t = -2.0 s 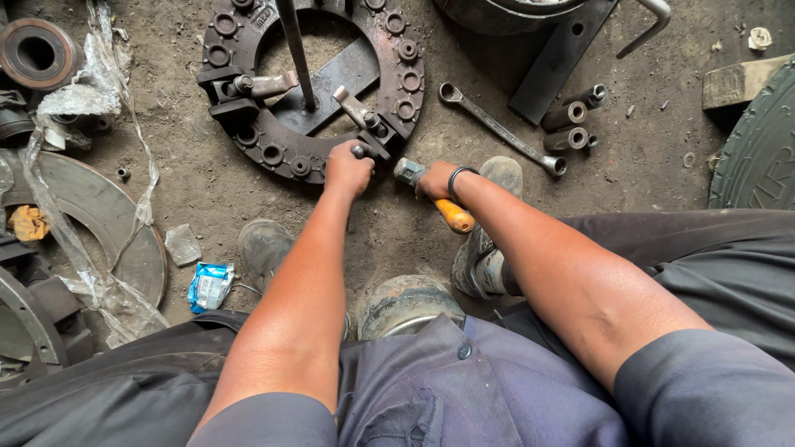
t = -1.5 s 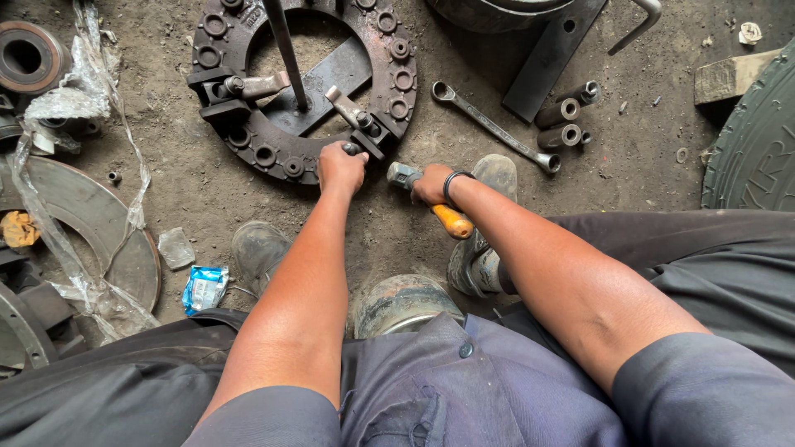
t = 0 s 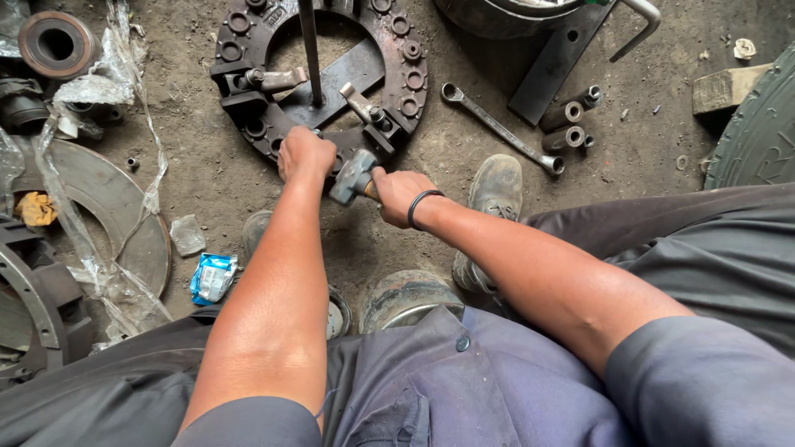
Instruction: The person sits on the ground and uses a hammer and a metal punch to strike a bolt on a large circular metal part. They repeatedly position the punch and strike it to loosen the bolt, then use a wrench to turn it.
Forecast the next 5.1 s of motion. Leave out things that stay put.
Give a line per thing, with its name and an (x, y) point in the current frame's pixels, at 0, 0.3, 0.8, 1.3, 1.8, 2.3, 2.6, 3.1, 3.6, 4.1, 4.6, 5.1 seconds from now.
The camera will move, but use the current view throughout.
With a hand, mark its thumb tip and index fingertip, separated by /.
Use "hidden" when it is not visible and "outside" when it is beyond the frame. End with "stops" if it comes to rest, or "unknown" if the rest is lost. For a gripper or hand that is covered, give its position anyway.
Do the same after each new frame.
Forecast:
small sledge hammer with yellow handle: (364, 184) (358, 184) (370, 191) (408, 207) (407, 206) (407, 208) (407, 205) (406, 207) (369, 193) (370, 173) (370, 173) (395, 198)
long metal punch: (316, 135) (315, 135) (315, 134) (360, 141) (361, 148) (368, 144) (364, 150) (325, 144) (299, 134) (299, 134) (331, 153) (359, 169)
left hand: (321, 148)/(316, 142) (321, 151)/(317, 149) (320, 146)/(315, 144) (366, 154)/(364, 145) (370, 149)/(362, 145) (377, 151)/(365, 151) (370, 154)/(362, 151) (340, 137)/(335, 136) (303, 138)/(300, 136) (301, 142)/(295, 142) (303, 144)/(304, 146) (357, 153)/(357, 160)
right hand: (392, 202)/(387, 183) (388, 204)/(380, 182) (402, 204)/(389, 186) (435, 215)/(430, 206) (432, 212)/(426, 201) (432, 215)/(426, 204) (433, 214)/(429, 206) (425, 218)/(422, 207) (392, 209)/(390, 190) (382, 187)/(383, 174) (388, 191)/(386, 175) (416, 215)/(415, 208)

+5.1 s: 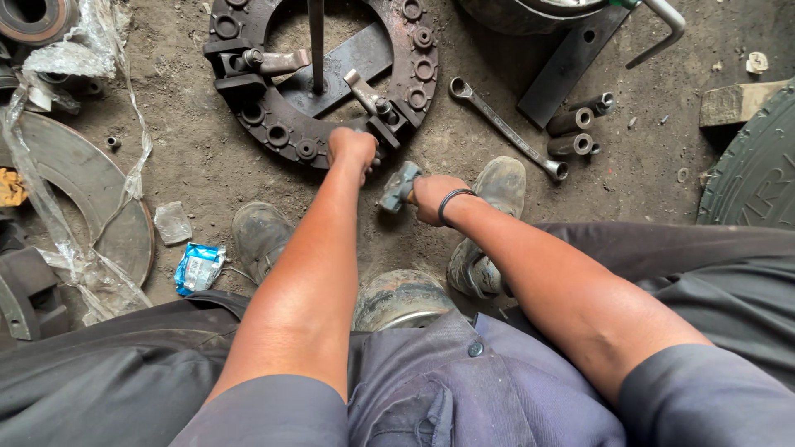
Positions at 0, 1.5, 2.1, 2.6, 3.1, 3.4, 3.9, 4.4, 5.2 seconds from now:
long metal punch: (371, 159) (368, 137) (362, 119) (416, 70) (417, 74) (419, 76) (421, 99) (376, 82) (427, 76)
left hand: (371, 142)/(371, 149) (382, 145)/(378, 143) (376, 99)/(374, 97) (432, 80)/(442, 75) (426, 86)/(431, 84) (428, 87)/(429, 82) (418, 119)/(430, 115) (395, 99)/(376, 80) (430, 99)/(425, 80)

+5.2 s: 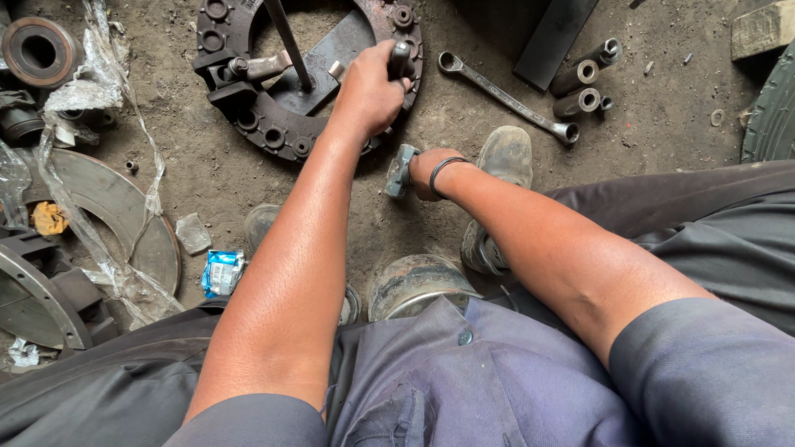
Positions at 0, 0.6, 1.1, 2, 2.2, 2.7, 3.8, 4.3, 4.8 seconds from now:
small sledge hammer with yellow handle: (406, 173) (406, 172) (407, 173) (406, 173) (407, 173) (407, 172) (407, 173) (478, 114) (433, 93)
long metal punch: (399, 61) (403, 70) (403, 68) (402, 70) (404, 70) (403, 70) (403, 72) (405, 76) (368, 69)
left hand: (406, 83)/(398, 64) (405, 90)/(405, 68) (405, 88)/(407, 67) (405, 90)/(407, 66) (405, 89)/(408, 62) (406, 89)/(405, 64) (407, 92)/(408, 68) (404, 98)/(410, 79) (398, 101)/(405, 76)
right hand: (428, 186)/(429, 179) (428, 187)/(427, 181) (427, 187)/(427, 181) (426, 188)/(427, 181) (426, 187)/(426, 181) (427, 186)/(429, 181) (427, 187)/(427, 180) (456, 110)/(467, 102) (422, 92)/(441, 57)

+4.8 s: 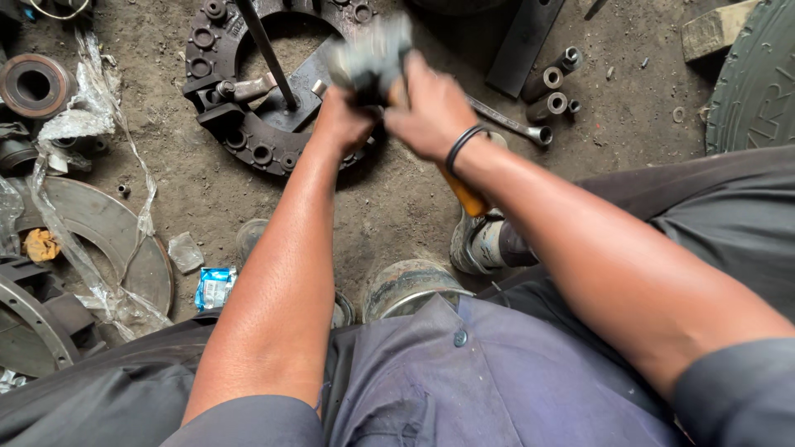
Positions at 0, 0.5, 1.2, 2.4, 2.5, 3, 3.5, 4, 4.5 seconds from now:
small sledge hammer with yellow handle: (404, 106) (442, 140) (419, 166) stops
long metal punch: (342, 87) (309, 82) (331, 134) (340, 137) (343, 137) (309, 61) (324, 71) stops
left hand: (373, 115)/(378, 92) (324, 101)/(323, 96) (350, 146)/(341, 150) (353, 147)/(340, 140) (353, 147)/(341, 141) (334, 67)/(334, 58) (342, 85)/(344, 78) (343, 86)/(350, 73) (342, 87)/(348, 73)
right hand: (393, 105)/(409, 72) (425, 145)/(441, 148) (413, 174)/(421, 162) (412, 173)/(422, 161) (412, 173)/(422, 161) (419, 173)/(423, 165) stops

